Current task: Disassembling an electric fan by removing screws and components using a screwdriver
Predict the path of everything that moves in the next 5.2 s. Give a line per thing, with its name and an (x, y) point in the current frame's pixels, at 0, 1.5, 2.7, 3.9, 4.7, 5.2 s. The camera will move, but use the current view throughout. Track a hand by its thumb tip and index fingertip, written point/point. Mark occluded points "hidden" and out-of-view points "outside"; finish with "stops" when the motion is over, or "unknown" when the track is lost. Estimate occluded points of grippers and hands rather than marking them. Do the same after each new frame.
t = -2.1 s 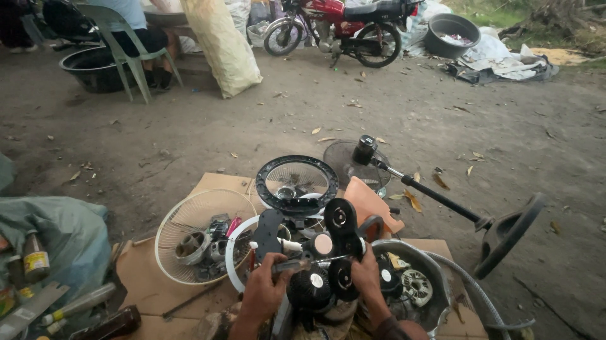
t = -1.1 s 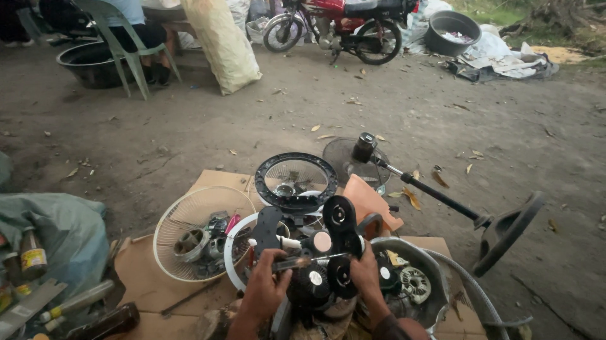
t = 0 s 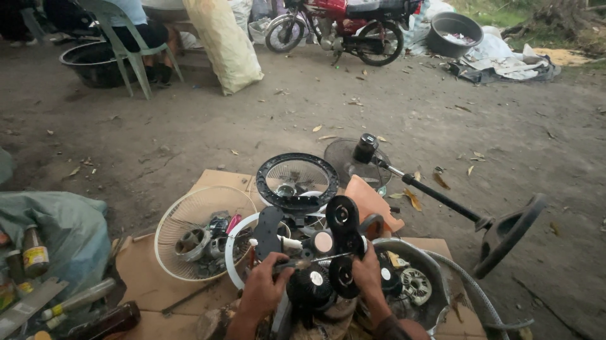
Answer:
left hand: (291, 270)/(287, 260) (289, 271)/(286, 262) (290, 274)/(289, 261) (293, 273)/(292, 266) (297, 287)/(293, 271) (299, 279)/(295, 265)

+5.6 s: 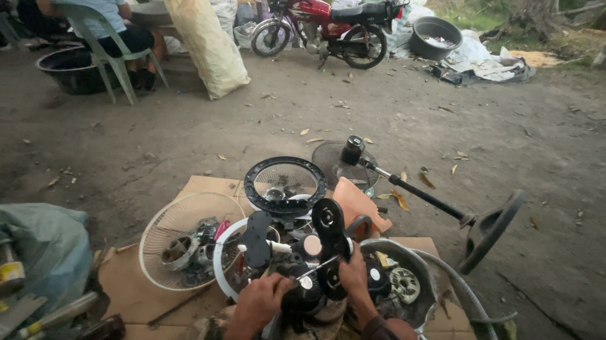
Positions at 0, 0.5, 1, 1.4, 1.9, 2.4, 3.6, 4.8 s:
screwdriver: (297, 279) (296, 277) (305, 257) (317, 258) (318, 256) (319, 255) (282, 240) (275, 237)
black two-lobed plastic fan housing: (332, 246) (333, 244) (317, 254) (312, 250) (308, 251) (307, 251) (324, 253) (320, 254)
left hand: (288, 283)/(283, 287) (278, 282)/(278, 285) (297, 283)/(294, 273) (315, 277)/(306, 280) (315, 276)/(303, 274) (315, 275)/(305, 274) (287, 261)/(282, 269) (279, 262)/(273, 258)
right hand: (341, 259)/(347, 241) (338, 257)/(342, 244) (325, 265)/(327, 252) (316, 274)/(317, 258) (315, 275)/(316, 256) (312, 276)/(317, 258) (332, 260)/(332, 254) (334, 256)/(329, 253)

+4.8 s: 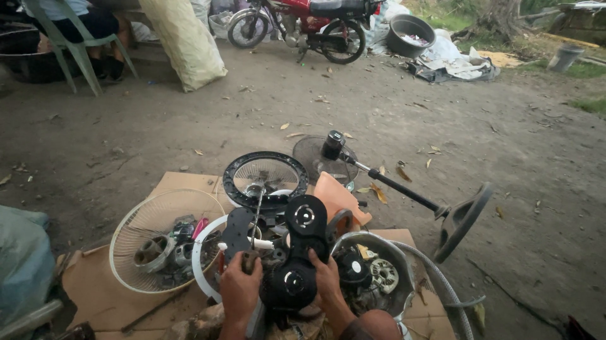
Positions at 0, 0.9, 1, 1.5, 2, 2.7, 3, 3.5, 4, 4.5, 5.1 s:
screwdriver: (254, 236) (255, 235) (255, 236) (242, 235) (245, 236) (250, 236) (265, 237) (300, 264) (303, 271) (305, 272) (300, 274)
black two-lobed plastic fan housing: (299, 251) (300, 250) (301, 251) (298, 249) (298, 250) (300, 250) (310, 246) (331, 233) (336, 232) (336, 236) (334, 243)
left hand: (258, 262)/(252, 257) (260, 263)/(255, 261) (261, 261)/(256, 263) (255, 261)/(255, 262) (256, 261)/(253, 259) (261, 261)/(261, 261) (268, 276)/(256, 246) (288, 289)/(289, 263) (292, 293)/(294, 271) (292, 292)/(294, 271) (287, 297)/(294, 277)
right hand: (313, 253)/(309, 250) (314, 252)/(310, 250) (314, 253)/(310, 251) (307, 258)/(307, 252) (309, 257)/(308, 251) (308, 255)/(308, 248) (316, 251)/(319, 243) (334, 243)/(336, 236) (340, 238)/(344, 232) (339, 239)/(344, 233) (337, 249)/(343, 238)

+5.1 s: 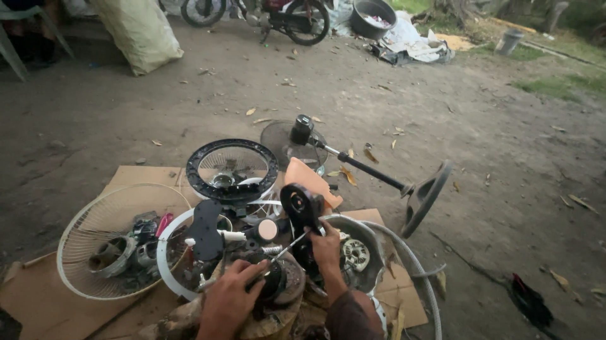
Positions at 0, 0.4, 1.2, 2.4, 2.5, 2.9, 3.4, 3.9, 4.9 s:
screwdriver: (272, 262) (273, 261) (260, 259) (256, 255) (257, 254) (258, 251) (256, 250) (255, 252) (250, 253)
black two-lobed plastic fan housing: (305, 227) (300, 230) (296, 228) stops
left hand: (261, 285)/(266, 265) (263, 277)/(268, 261) (252, 279)/(244, 267) (237, 279)/(231, 255) (236, 277)/(234, 257) (232, 265)/(227, 257) (232, 270)/(228, 253) (236, 272)/(228, 256) (232, 266)/(224, 252)

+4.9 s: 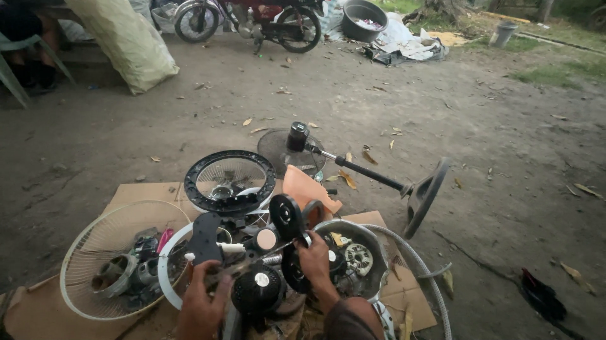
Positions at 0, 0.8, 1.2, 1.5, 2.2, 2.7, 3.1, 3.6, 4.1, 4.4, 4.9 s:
screwdriver: (247, 264) (251, 265) (249, 265) (250, 265) (250, 265) (251, 268) (251, 269) (251, 271) (254, 274) (254, 275) (250, 277)
left hand: (229, 278)/(222, 264) (223, 276)/(221, 270) (230, 284)/(224, 268) (221, 278)/(222, 271) (232, 285)/(224, 267) (235, 283)/(230, 275) (235, 284)/(226, 275) (239, 291)/(230, 278) (245, 299)/(234, 281) (238, 285)/(238, 287) (234, 288)/(232, 287)

